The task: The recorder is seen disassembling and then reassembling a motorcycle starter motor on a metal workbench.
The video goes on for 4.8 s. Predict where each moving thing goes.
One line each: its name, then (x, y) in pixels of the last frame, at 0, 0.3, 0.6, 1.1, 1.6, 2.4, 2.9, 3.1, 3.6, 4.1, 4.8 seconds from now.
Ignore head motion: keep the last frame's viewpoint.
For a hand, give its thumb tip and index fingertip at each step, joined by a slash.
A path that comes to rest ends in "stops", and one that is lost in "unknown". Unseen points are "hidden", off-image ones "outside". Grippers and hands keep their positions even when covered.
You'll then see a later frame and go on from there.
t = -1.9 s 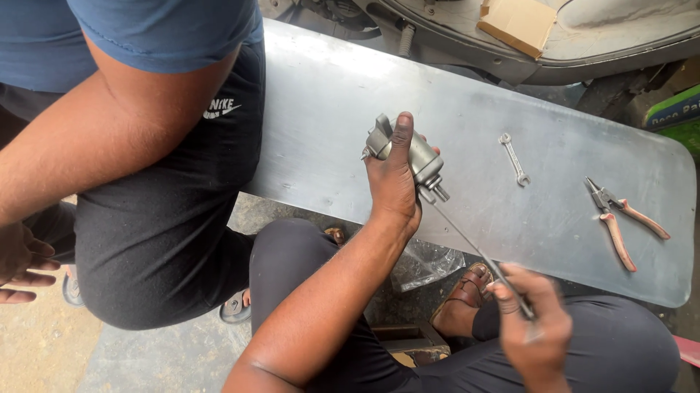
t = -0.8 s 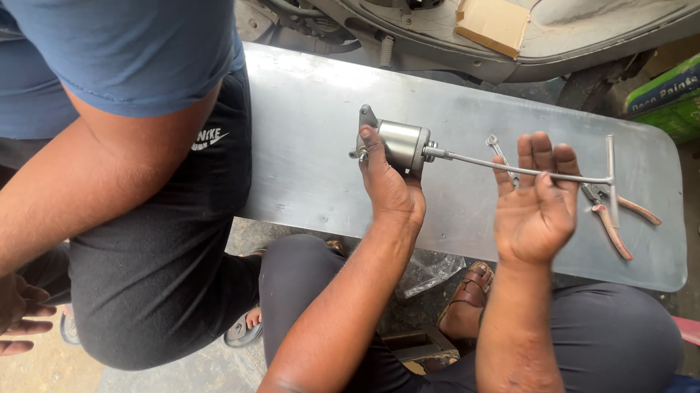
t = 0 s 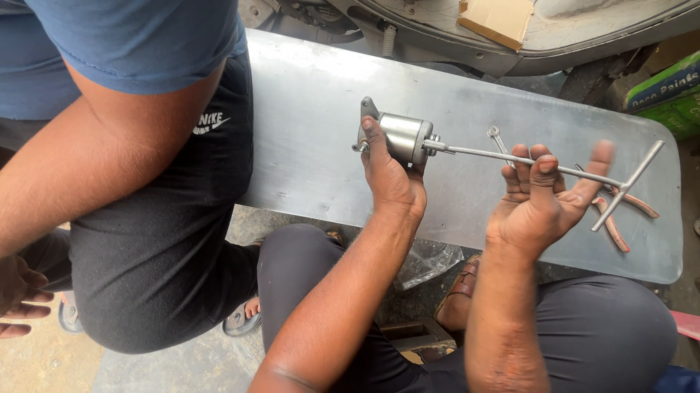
silver starter motor: (398, 138) (393, 136) (372, 136) (369, 127) (386, 135) (393, 132) (386, 143) (386, 141) (382, 136) (396, 135) (408, 144)
T-handle socket wrench: (530, 162) (523, 170) (503, 190) (486, 219) (469, 240) (473, 251) (464, 245) (463, 248) (446, 240) (458, 254) (450, 258)
left hand: (367, 125)/(371, 130) (369, 119)/(366, 132) (369, 109)/(347, 109) (380, 112)/(354, 108) (405, 121)/(372, 120) (412, 120)/(389, 97) (405, 127)/(375, 126) (407, 126)/(374, 124) (409, 130)/(369, 124) (425, 135)/(386, 108) (430, 153)/(416, 102)
right hand: (546, 157)/(602, 147) (534, 165)/(648, 204) (587, 214)/(616, 201) (552, 260)/(570, 248) (491, 261)/(491, 236) (517, 299)/(484, 284) (487, 280)/(490, 259) (486, 281)/(487, 257) (471, 278)/(460, 250) (477, 302)/(472, 264) (478, 306)/(460, 274)

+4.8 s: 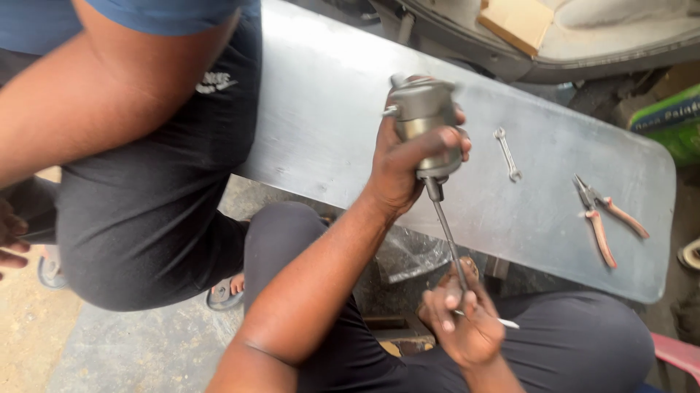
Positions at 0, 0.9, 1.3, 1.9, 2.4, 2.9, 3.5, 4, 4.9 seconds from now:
silver starter motor: (427, 127) (399, 124) (405, 125) (417, 135) (420, 132) (386, 122) (442, 168) (442, 167) (437, 162)
T-handle socket wrench: (453, 249) (465, 242) (463, 242) (458, 256) (460, 253) (474, 198) stops
left hand: (449, 136)/(439, 85) (385, 109)/(413, 76) (401, 108)/(418, 84) (420, 132)/(437, 113) (426, 146)/(436, 85) (382, 105)/(385, 100) (470, 164)/(451, 126) (444, 151)/(428, 139) (429, 141)/(434, 150)
right hand: (476, 298)/(461, 266) (486, 291)/(494, 261) (494, 286)/(480, 261) (452, 298)/(466, 266) (487, 282)/(471, 260) (504, 233)/(491, 200) (467, 211)/(438, 221) (466, 211)/(464, 201) (462, 201)/(456, 204)

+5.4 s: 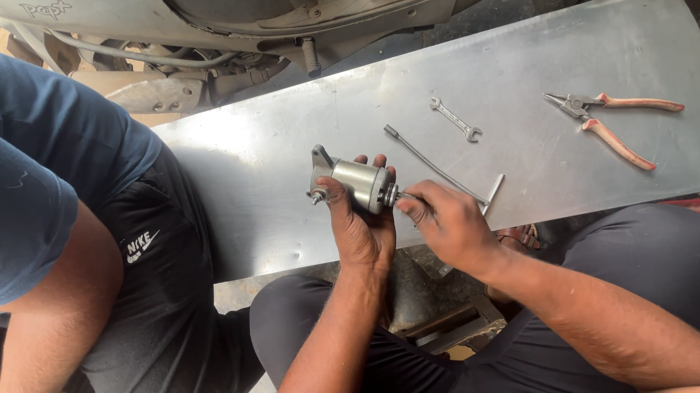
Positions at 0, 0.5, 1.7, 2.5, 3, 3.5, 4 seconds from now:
silver starter motor: (355, 183) (322, 193) (287, 178) (296, 170) (279, 173) (267, 180) (244, 196)
T-handle socket wrench: (435, 168) (434, 169) (415, 254) (406, 273) (419, 231) (417, 217) (439, 242)
left hand: (318, 184)/(355, 165) (282, 186)/(306, 172) (282, 164)/(278, 151) (294, 159)/(288, 152) (281, 163)/(268, 153) (269, 171)/(245, 151) (204, 206)/(226, 148)
right hand: (405, 201)/(402, 209) (463, 207)/(467, 183) (436, 292)/(414, 252) (470, 385)/(431, 279) (450, 260)/(441, 237) (457, 245)/(434, 228) (471, 294)/(467, 264)

